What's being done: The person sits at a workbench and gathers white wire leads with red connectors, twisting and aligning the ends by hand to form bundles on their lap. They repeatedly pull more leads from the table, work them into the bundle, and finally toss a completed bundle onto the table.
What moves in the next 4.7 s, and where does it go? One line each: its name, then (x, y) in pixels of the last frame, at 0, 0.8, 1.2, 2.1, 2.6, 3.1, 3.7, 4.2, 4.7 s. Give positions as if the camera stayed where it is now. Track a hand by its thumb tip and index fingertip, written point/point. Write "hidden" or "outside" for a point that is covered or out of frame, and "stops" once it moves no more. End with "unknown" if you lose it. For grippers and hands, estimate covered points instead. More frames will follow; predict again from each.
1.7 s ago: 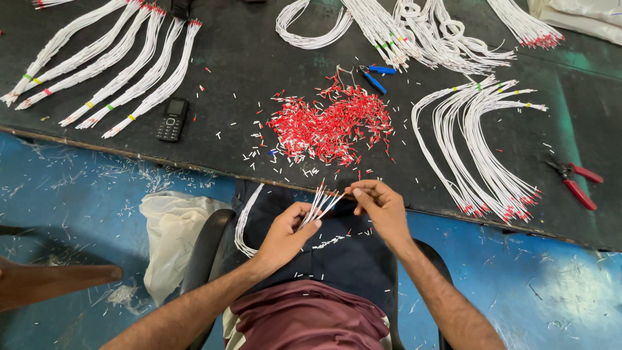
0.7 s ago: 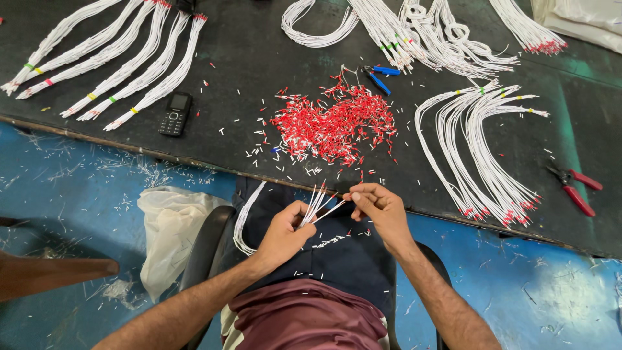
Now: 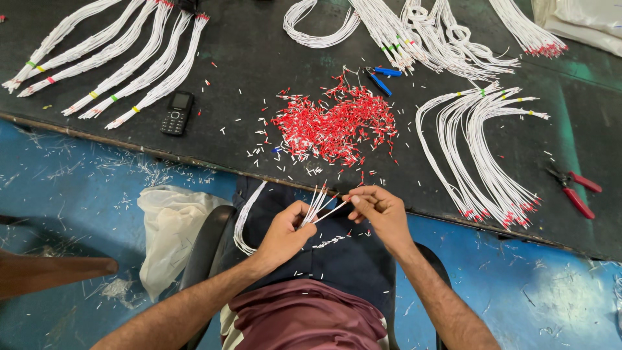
bundle of white wire leads with red tips: (311, 214) (306, 209) (305, 203) (309, 204) (309, 206) stops
left hand: (314, 228)/(314, 221) (308, 221)/(307, 220) stops
right hand: (357, 199)/(351, 192) (374, 185)/(370, 191) (401, 165)/(402, 170) (394, 166)/(399, 168) (394, 167)/(399, 171) stops

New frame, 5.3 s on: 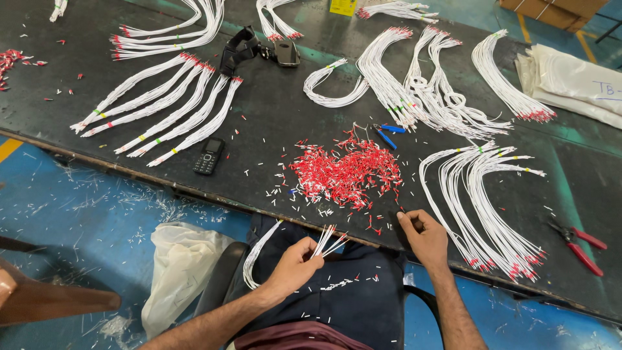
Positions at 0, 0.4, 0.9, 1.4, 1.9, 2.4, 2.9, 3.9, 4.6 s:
bundle of white wire leads with red tips: (320, 249) (320, 249) (320, 250) (324, 249) (326, 259) (318, 261) (317, 256) stops
left hand: (323, 259)/(320, 259) (323, 259)/(321, 258) (322, 261)/(321, 259) (327, 260)/(324, 259) (327, 270)/(326, 268) (318, 273)/(315, 272) (317, 269)/(315, 266) (317, 270)/(315, 267) (320, 265)/(316, 261)
right hand: (400, 216)/(404, 221) (400, 216)/(404, 221) (400, 217)/(404, 222) (369, 224)/(375, 199) (357, 201)/(356, 181) (356, 191)/(356, 185) stops

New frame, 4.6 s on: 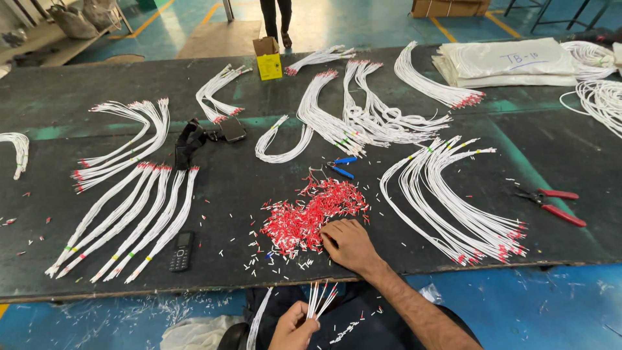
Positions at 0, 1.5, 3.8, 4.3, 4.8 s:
bundle of white wire leads with red tips: (313, 309) (313, 309) hidden hidden (301, 303)

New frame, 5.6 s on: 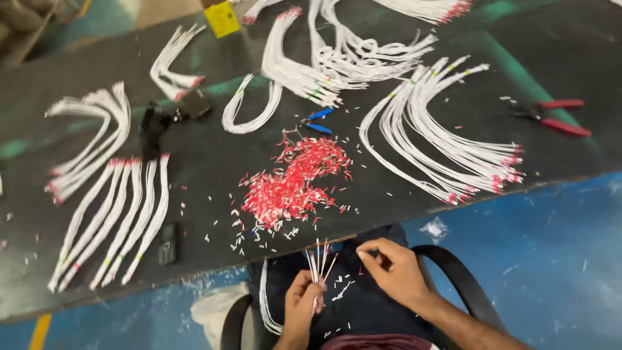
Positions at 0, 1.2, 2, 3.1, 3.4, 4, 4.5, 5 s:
left hand: (319, 286)/(319, 285) (325, 285)/(328, 283) (328, 282)/(331, 283) (331, 290)/(329, 287) (328, 292)/(337, 291) (323, 287)/(341, 290) (331, 290)/(338, 279) (332, 289)/(337, 284)
right hand: (359, 255)/(358, 250) (352, 246)/(348, 237) (351, 250)/(347, 245) (350, 224)/(339, 212) (361, 225)/(350, 218) (360, 220)/(359, 216) (356, 237)/(355, 228) (351, 253)/(348, 245)

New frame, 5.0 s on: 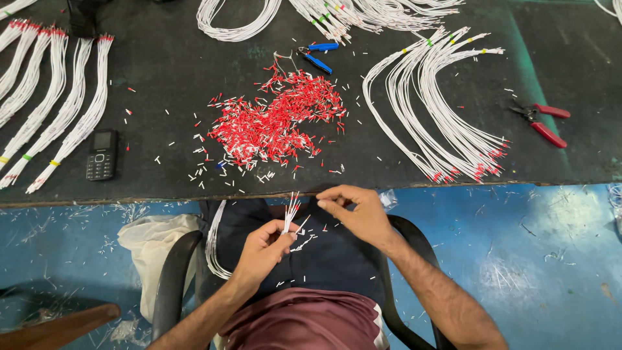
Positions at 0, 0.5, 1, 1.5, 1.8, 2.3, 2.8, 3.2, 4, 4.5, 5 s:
bundle of white wire leads with red tips: (289, 220) (289, 221) (288, 221) (289, 223) (289, 222) (289, 222) (286, 221) (300, 233) (288, 219) (293, 226) (297, 229)
left hand: (292, 237)/(298, 232) (295, 236)/(299, 233) (295, 235)/(299, 233) (296, 236)/(300, 232) (297, 236)/(301, 232) (298, 235)/(301, 231) (295, 234)/(295, 229) (296, 247)/(308, 248) (289, 231)/(299, 222) (296, 237)/(299, 225) (302, 239)/(304, 231)
right hand: (323, 205)/(321, 196) (319, 214)/(314, 206) (319, 216)/(313, 208) (318, 215)/(313, 208) (319, 215)/(313, 209) (319, 216)/(313, 211) (326, 194)/(326, 183) (338, 181)/(336, 176) (324, 210)/(322, 199) stops

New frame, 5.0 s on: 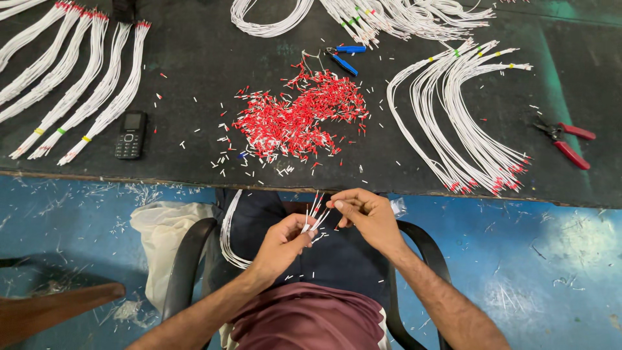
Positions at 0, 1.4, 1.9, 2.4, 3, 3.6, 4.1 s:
bundle of white wire leads with red tips: (310, 225) hidden hidden (230, 238) (300, 205) (299, 216) (299, 216)

